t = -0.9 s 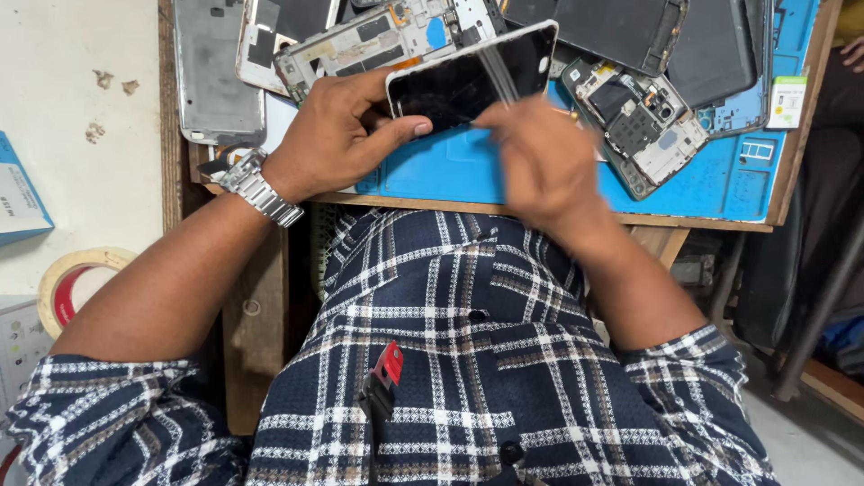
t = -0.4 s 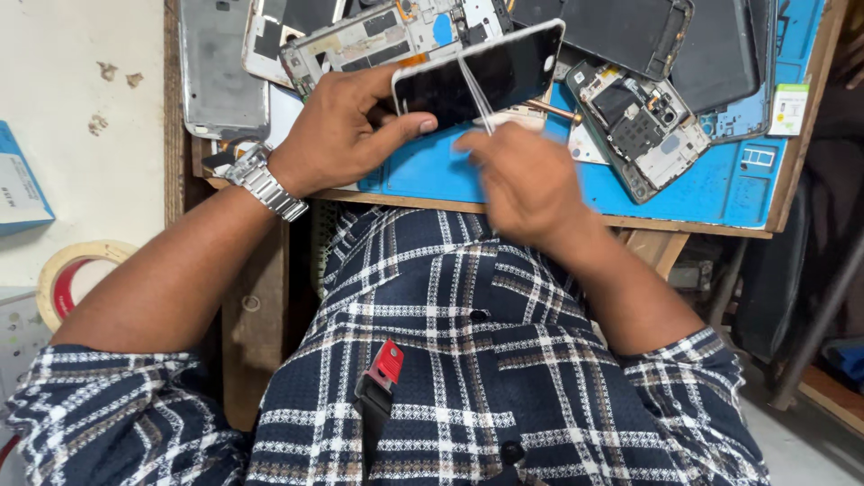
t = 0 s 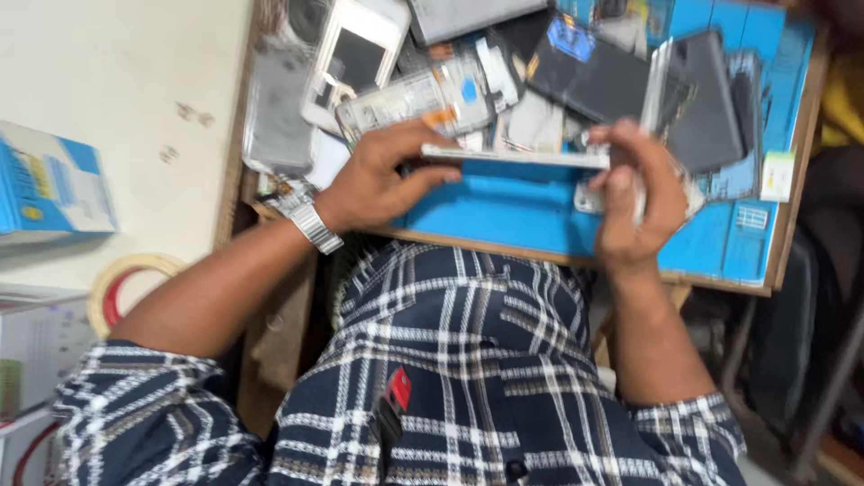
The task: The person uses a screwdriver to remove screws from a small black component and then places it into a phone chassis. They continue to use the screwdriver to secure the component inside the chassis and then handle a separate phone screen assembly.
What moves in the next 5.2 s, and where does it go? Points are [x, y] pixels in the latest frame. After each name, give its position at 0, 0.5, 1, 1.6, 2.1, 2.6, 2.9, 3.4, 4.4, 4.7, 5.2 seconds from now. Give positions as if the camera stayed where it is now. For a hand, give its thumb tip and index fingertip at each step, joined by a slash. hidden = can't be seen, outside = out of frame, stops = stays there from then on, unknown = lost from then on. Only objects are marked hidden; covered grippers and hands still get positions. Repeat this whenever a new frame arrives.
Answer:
white-edged phone screen assembly with gray metal back: [516, 157] [498, 90] [492, 154] [501, 138] [500, 138] [504, 138] [498, 130] [509, 143] [505, 168] [472, 185] [465, 174]
metal tweezers: [655, 94] [548, 103] [538, 167] [517, 181] [521, 171] [537, 181] [568, 168] [584, 167] [609, 167] [576, 174] [573, 164]
left hand: [450, 179]/[454, 155] [504, 196]/[473, 84] [472, 161]/[469, 132] [469, 161]/[469, 102] [469, 163]/[468, 104] [472, 165]/[470, 110] [468, 160]/[465, 107] [472, 169]/[474, 112] [473, 212]/[473, 126] [488, 240]/[495, 137] [476, 224]/[484, 134]
right hand: [612, 180]/[620, 140] [505, 174]/[525, 145] [553, 208]/[547, 161] [510, 178]/[506, 151] [525, 173]/[511, 145] [530, 164]/[522, 145] [554, 145]/[547, 126] [562, 140]/[551, 121] [578, 142]/[573, 132] [549, 153]/[538, 144] [542, 154]/[534, 138]

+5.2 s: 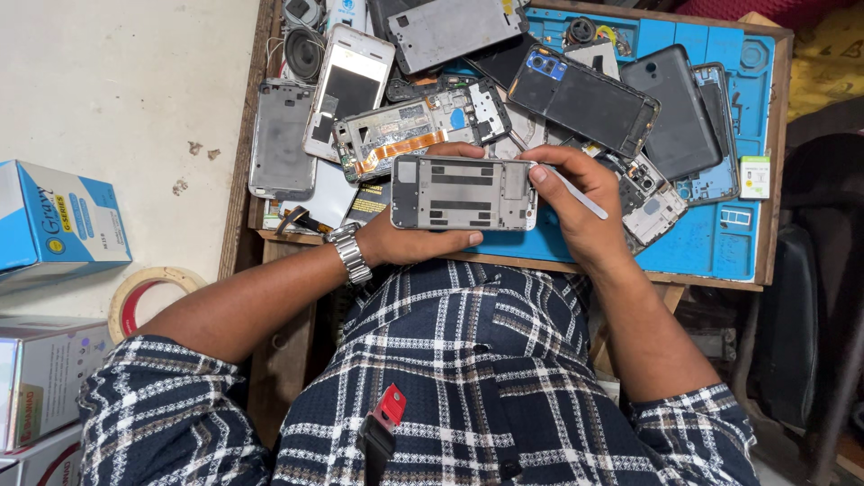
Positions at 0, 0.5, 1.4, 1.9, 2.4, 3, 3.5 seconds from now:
white-edged phone screen assembly with gray metal back: [463, 193] [464, 190] [490, 175] [489, 150] [501, 161] stops
metal tweezers: [564, 181] [555, 179] [560, 173] [577, 156] [516, 210] [504, 193] [540, 222]
left hand: [474, 239]/[479, 156] [477, 235]/[479, 152] [473, 234]/[480, 155] [455, 166]/[466, 136] [471, 186]/[479, 131] [472, 189]/[482, 139] [472, 189]/[477, 146]
right hand: [534, 173]/[526, 158] [526, 184]/[525, 151] [514, 215]/[539, 138] [528, 188]/[558, 133] [507, 200]/[499, 185] [504, 200]/[490, 187] [523, 194]/[507, 187]

